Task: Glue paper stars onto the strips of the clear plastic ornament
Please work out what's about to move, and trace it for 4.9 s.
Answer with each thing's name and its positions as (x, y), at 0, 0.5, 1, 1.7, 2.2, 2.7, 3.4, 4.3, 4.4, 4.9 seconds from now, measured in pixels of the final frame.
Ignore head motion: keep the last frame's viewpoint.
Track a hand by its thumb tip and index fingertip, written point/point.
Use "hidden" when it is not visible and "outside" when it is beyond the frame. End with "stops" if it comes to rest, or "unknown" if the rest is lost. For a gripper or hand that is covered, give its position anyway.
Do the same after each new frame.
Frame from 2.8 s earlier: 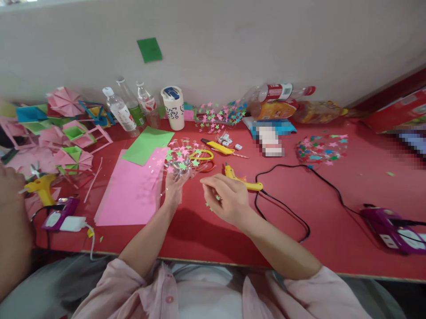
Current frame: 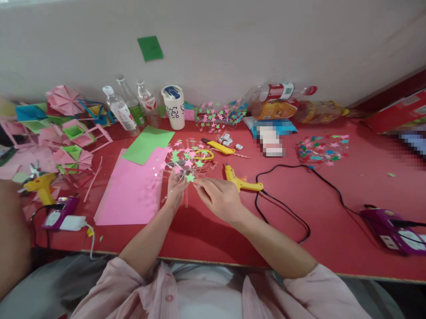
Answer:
right hand: (200, 185)/(192, 183) (200, 187)/(193, 176) (203, 186)/(196, 183) (193, 192)/(190, 193) (202, 185)/(193, 181) (198, 185)/(192, 181) (199, 189)/(191, 190) (200, 189)/(192, 189) (201, 189)/(193, 188) (204, 193)/(196, 190)

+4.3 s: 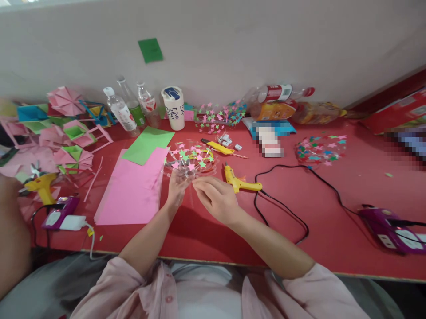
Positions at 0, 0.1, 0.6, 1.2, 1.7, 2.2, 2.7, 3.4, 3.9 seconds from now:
clear plastic ornament with pink and green stars: (190, 160) (190, 161) (184, 162) (187, 162) (185, 161) (184, 161) (176, 158) (187, 162) (187, 161)
left hand: (195, 177)/(186, 171) (194, 176)/(186, 171) (191, 175)/(184, 170) (192, 176)/(183, 169) (190, 175)/(183, 170) (189, 174)/(182, 168) (188, 171)/(184, 166) (195, 176)/(188, 172) (194, 176)/(188, 172)

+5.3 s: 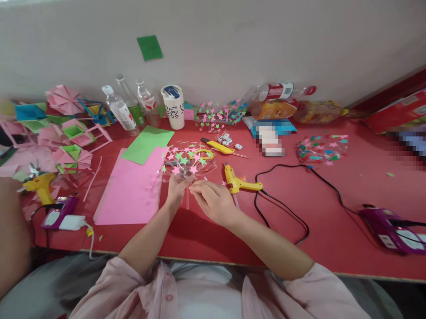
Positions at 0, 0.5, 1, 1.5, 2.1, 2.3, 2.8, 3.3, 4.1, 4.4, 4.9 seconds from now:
left hand: (193, 176)/(189, 173) (193, 176)/(187, 172) (191, 173)/(185, 171) (189, 172)/(181, 168) (194, 176)/(186, 171) stops
right hand: (195, 191)/(188, 192) (199, 189)/(188, 182) (198, 187)/(195, 187) (191, 194)/(189, 197) (202, 186)/(193, 187) (198, 188)/(189, 187) (197, 186)/(189, 180) (197, 187)/(188, 182) (196, 187)/(187, 185) (196, 190)/(187, 190) (198, 188)/(190, 189)

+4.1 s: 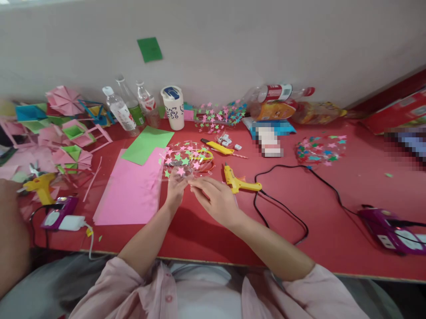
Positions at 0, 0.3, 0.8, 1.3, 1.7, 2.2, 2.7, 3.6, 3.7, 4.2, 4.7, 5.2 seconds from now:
clear plastic ornament with pink and green stars: (184, 161) (184, 161) (185, 161) (183, 161) (179, 161) (187, 166) (190, 166) (186, 173) (187, 174) (186, 173) (188, 176) (187, 176)
left hand: (193, 177)/(186, 172) (194, 177)/(186, 173) (193, 178)/(186, 172) (192, 175)/(184, 171) (189, 173)/(181, 169) (185, 177)/(178, 171) (191, 178)/(184, 171) (190, 191)/(180, 176) (189, 192)/(178, 176) (181, 198)/(170, 176) (181, 199)/(170, 180) (163, 192)/(155, 185)
right hand: (195, 188)/(187, 185) (195, 190)/(187, 191) (198, 189)/(190, 189) (205, 188)/(193, 181) (218, 172)/(214, 174) (226, 158)/(224, 160) (222, 155)/(215, 152) (200, 170)/(195, 165) (202, 170)/(196, 165) (201, 166)/(197, 162) (211, 161)/(207, 162) (230, 177)/(225, 173)

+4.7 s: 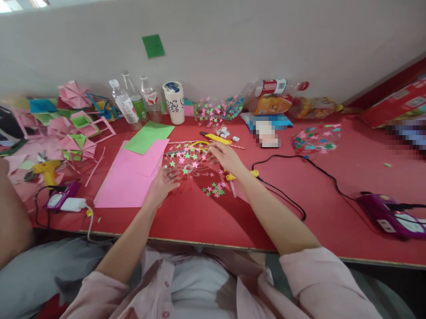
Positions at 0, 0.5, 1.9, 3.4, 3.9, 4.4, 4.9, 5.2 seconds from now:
yellow hot glue gun: (232, 175) (232, 175) (232, 175) (234, 195) (233, 197) (232, 199) stops
small pink paper star: hidden hidden (211, 194) (195, 183) stops
left hand: (180, 182)/(170, 166) (163, 174)/(156, 167) (208, 197)/(208, 197) (192, 185)/(193, 191) stops
right hand: (209, 146)/(205, 148) (227, 160)/(223, 157) (212, 190)/(216, 193) (223, 201)/(225, 199) (222, 201)/(231, 202) stops

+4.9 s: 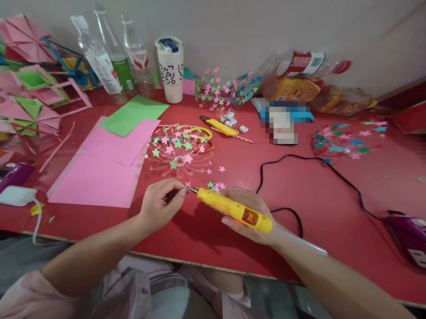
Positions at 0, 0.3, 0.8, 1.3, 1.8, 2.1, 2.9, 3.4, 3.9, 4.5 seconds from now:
yellow hot glue gun: (233, 209) (232, 210) (230, 210) (233, 185) (234, 166) (238, 165) stops
small pink paper star: (188, 185) (188, 184) (187, 185) (192, 196) (193, 191) (193, 194) (192, 196) (187, 188) (184, 180) (184, 180)
left hand: (183, 188)/(183, 197) (182, 188)/(183, 197) (182, 188)/(183, 196) (186, 198)/(187, 205) (191, 191)/(190, 198) (191, 194)/(187, 200) (189, 195)/(186, 204) (173, 187)/(178, 176) (173, 185)/(181, 180) (176, 184)/(181, 183)

